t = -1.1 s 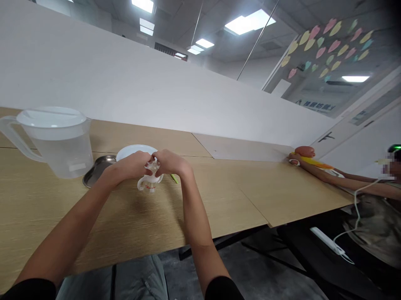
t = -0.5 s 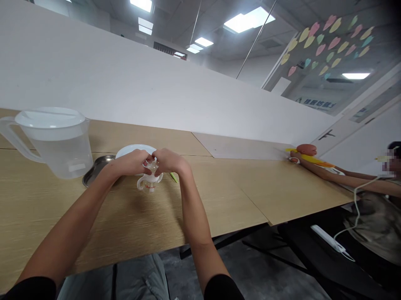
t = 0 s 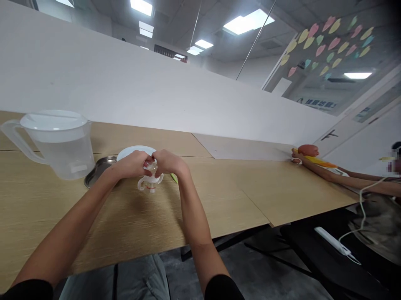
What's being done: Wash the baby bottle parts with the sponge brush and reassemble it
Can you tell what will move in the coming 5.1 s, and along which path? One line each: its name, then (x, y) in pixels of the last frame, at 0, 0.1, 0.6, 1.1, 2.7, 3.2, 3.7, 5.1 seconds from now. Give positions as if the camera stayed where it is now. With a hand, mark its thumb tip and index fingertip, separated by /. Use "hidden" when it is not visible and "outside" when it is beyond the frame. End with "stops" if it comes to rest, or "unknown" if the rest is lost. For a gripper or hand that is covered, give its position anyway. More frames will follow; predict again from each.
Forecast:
clear dome bottle cap: (152, 166) (151, 165) (150, 165) (155, 169) (158, 171) (157, 170) (150, 168) (150, 148)
silicone nipple with straw: hidden hidden hidden hidden (156, 174) (155, 174) hidden (144, 170)
right hand: (156, 177)/(152, 166) (157, 177)/(152, 166) (156, 178)/(147, 158) (156, 176)/(150, 167) (155, 176)/(155, 170) (154, 175)/(153, 170) (151, 177)/(149, 164) (150, 158)/(153, 147)

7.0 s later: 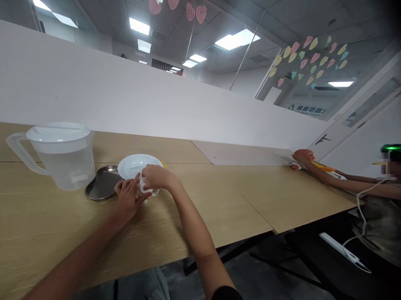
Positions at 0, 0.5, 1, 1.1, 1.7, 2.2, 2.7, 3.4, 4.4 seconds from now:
white screw collar ring: (145, 183) (146, 183) (148, 176) (149, 174) (159, 150) (148, 163) (143, 162) (150, 160) (136, 172)
silicone nipple with straw: (147, 179) (147, 178) (149, 171) (150, 169) (162, 147) (150, 158) (147, 160) (154, 157) (137, 167)
left hand: (149, 192)/(142, 175) (149, 191)/(140, 173) (148, 191)/(140, 173) (149, 191)/(140, 173) (150, 192)/(139, 173) (126, 176)/(131, 172) (130, 178)/(137, 176) (132, 178)/(136, 172) (138, 178)/(132, 165)
right hand: (145, 187)/(144, 179) (146, 173)/(147, 175) (153, 165)/(143, 168) (154, 162)/(144, 164) (168, 143)/(160, 139) (151, 154)/(149, 155) (150, 156)/(148, 160) (157, 152)/(155, 154) (136, 163)/(138, 165)

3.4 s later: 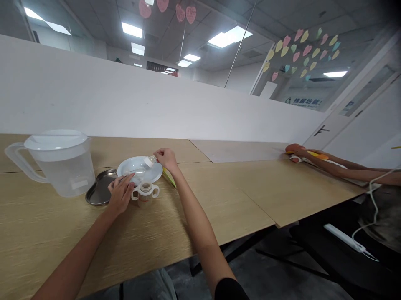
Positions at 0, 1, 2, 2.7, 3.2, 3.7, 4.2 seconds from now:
white screw collar ring: (148, 163) (135, 175) (130, 176) (125, 175) (127, 176) (145, 171) (146, 174)
silicone nipple with straw: (152, 159) (136, 170) (132, 173) (150, 169) hidden hidden hidden
left hand: (131, 181)/(136, 175) (137, 181)/(131, 168) (134, 184)/(128, 170) (129, 179)/(123, 170) (130, 183)/(125, 171) (131, 183)/(122, 168) (129, 183)/(122, 169)
right hand: (155, 153)/(153, 156) (135, 167)/(137, 168) (134, 173)/(131, 174) (154, 168)/(152, 166) (130, 167)/(125, 168) (147, 173)/(143, 163) (150, 179)/(148, 168)

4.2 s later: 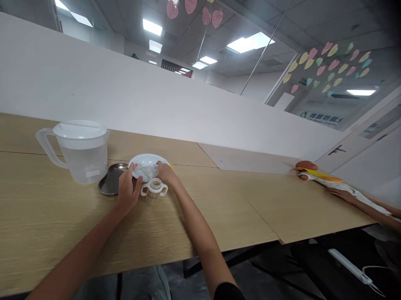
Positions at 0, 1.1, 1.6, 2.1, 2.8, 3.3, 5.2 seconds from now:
white screw collar ring: (155, 171) (161, 177) stops
translucent lidded water pitcher: (84, 152) (84, 152) (82, 151) (96, 148) (120, 145) (128, 148) (83, 153)
yellow sponge brush with green handle: (170, 165) (170, 165) (184, 177) (188, 175) (198, 184) (198, 189) (189, 188)
left hand: (141, 178)/(135, 163) (50, 164)/(36, 160) (59, 148)/(55, 149) (68, 127)/(61, 134) (140, 124)/(121, 117) (153, 126)/(133, 115) (49, 140)/(52, 147)
right hand: (158, 176)/(157, 165) (186, 176)/(184, 172) (179, 179)/(176, 178) (174, 182)/(173, 180) stops

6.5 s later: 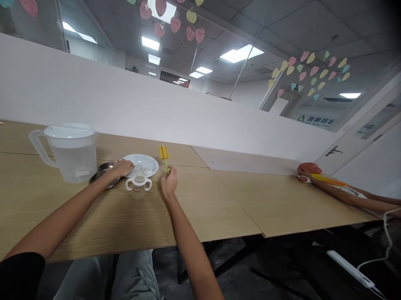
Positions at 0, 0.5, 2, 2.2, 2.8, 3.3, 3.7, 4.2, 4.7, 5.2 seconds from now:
clear dome bottle cap: hidden hidden hidden hidden hidden hidden hidden hidden (132, 172) (129, 161)
silicone nipple with straw: (138, 170) (138, 170) (140, 175) (138, 161) (136, 160) (127, 155) (117, 151) (110, 168) (102, 182) (102, 182)
yellow sponge brush with green handle: (165, 158) (158, 159) (158, 160) (156, 158) (145, 161) (145, 162) (146, 161) stops
left hand: (133, 165)/(132, 170) (137, 166)/(135, 171) (136, 173)/(134, 175) (136, 168)/(135, 168) (131, 161)/(134, 160) (129, 160)/(132, 163) (117, 156)/(118, 155) (113, 170)/(111, 175) (136, 171)/(136, 168) (133, 164)/(134, 165)
right hand: (168, 174)/(167, 168) (164, 175)/(162, 168) (162, 174)/(162, 169) (161, 174)/(160, 169) (154, 176)/(152, 171) (154, 176)/(152, 171) (156, 175)/(154, 171) stops

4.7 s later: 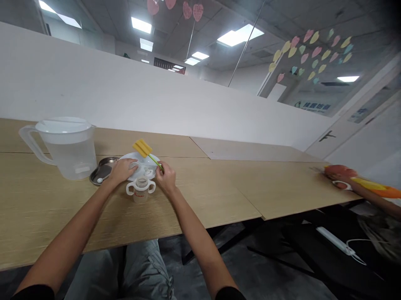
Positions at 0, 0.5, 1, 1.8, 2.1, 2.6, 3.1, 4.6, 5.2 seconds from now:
clear dome bottle cap: (133, 166) (130, 155) (121, 152) (129, 157) (126, 157) (128, 157) (133, 161) (120, 151) (114, 162)
yellow sponge brush with green handle: (147, 153) (148, 153) (145, 156) (152, 152) (146, 156) (146, 159) (145, 162) (150, 159) (149, 158)
left hand: (137, 165)/(137, 162) (134, 158)/(135, 159) (131, 156)/(117, 147) (137, 161)/(123, 142) (133, 160)/(121, 142) (130, 156)/(128, 148) (135, 162)/(137, 152) (118, 150)/(117, 148) (112, 163)/(114, 153)

